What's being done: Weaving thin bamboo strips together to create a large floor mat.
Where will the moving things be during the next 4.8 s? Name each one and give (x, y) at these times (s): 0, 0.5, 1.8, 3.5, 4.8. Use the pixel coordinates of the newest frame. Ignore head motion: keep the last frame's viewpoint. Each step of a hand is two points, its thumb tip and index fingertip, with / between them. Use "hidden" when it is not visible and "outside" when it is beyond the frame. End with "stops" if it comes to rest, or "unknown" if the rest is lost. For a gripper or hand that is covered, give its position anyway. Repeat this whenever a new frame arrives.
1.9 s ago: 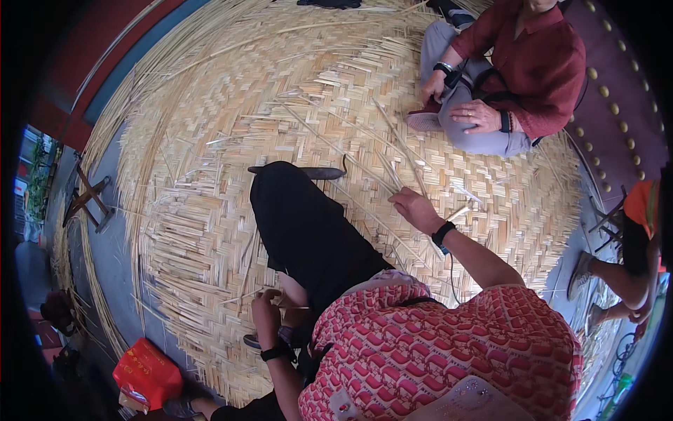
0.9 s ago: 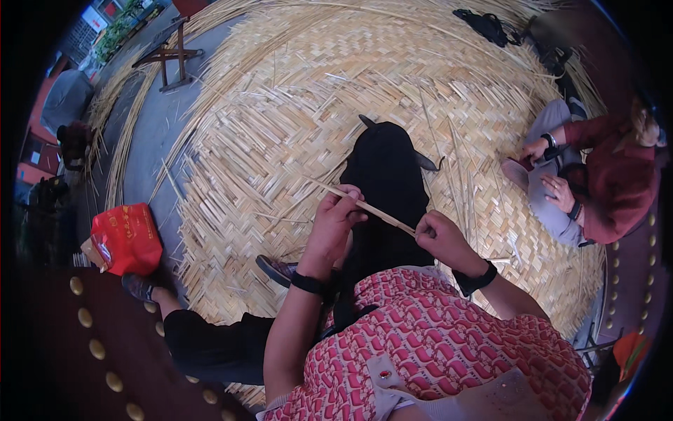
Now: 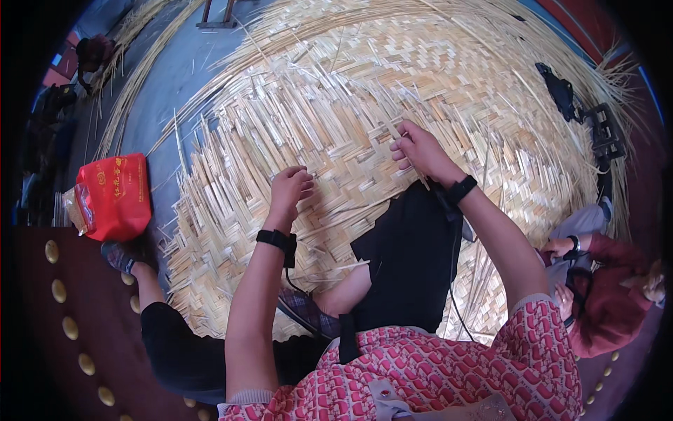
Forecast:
short flat bamboo strip: (405, 145) (365, 141) (349, 145) hidden hidden
left hand: (305, 168)/(306, 168) (324, 154)/(316, 143) (298, 172)/(296, 170) (338, 140)/(345, 138) (379, 195)/(367, 164)
right hand: (400, 142)/(397, 139) (352, 125)/(353, 123) (344, 151)/(344, 147) (361, 124)/(360, 122) (378, 139)/(380, 138)

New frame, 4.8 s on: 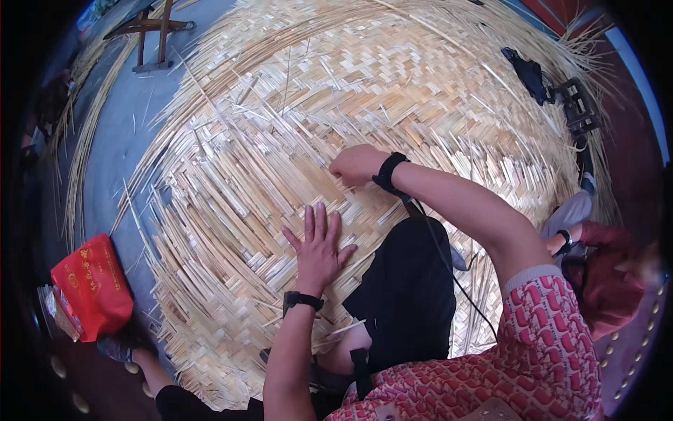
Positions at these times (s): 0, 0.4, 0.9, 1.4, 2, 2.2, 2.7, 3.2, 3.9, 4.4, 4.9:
long thin bamboo strip: hidden hidden hidden hidden hidden hidden hidden (228, 78) (251, 44) (632, 91) (370, 315)
left hand: (356, 246)/(337, 214) (343, 196)/(343, 178) (350, 207)/(359, 198) (347, 182)/(345, 181) (351, 218)/(349, 190) (345, 239)/(345, 215) (301, 281)/(294, 280) (324, 294)/(311, 297) (321, 298)/(307, 304) (315, 285)/(304, 281) (298, 361)/(283, 294)
right hand: (344, 182)/(345, 178) (360, 184)/(360, 177) (354, 168)/(352, 161) (355, 185)/(349, 177) (388, 133)/(402, 100) (536, 142)/(540, 135) (409, 205)/(404, 198) (259, 72)/(258, 67) (277, 50)/(280, 49) (600, 69)/(585, 55) (525, 318)/(515, 288)

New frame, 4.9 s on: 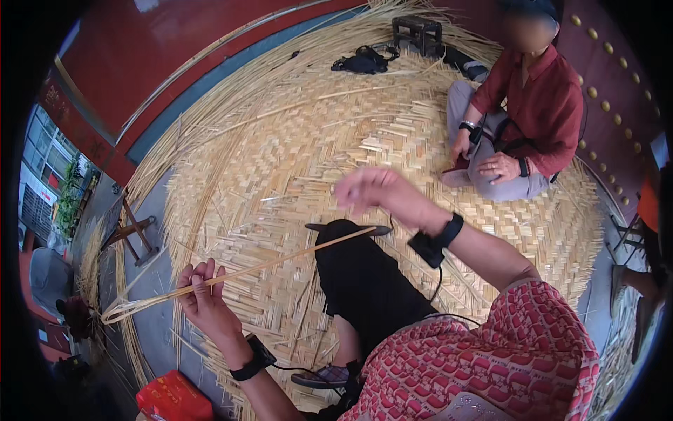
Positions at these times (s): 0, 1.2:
long thin bamboo strip: (237, 275) (231, 358)
left hand: (195, 281)/(191, 268) (270, 329)/(265, 327)
right hand: (346, 222)/(334, 214) (329, 307)/(327, 301)

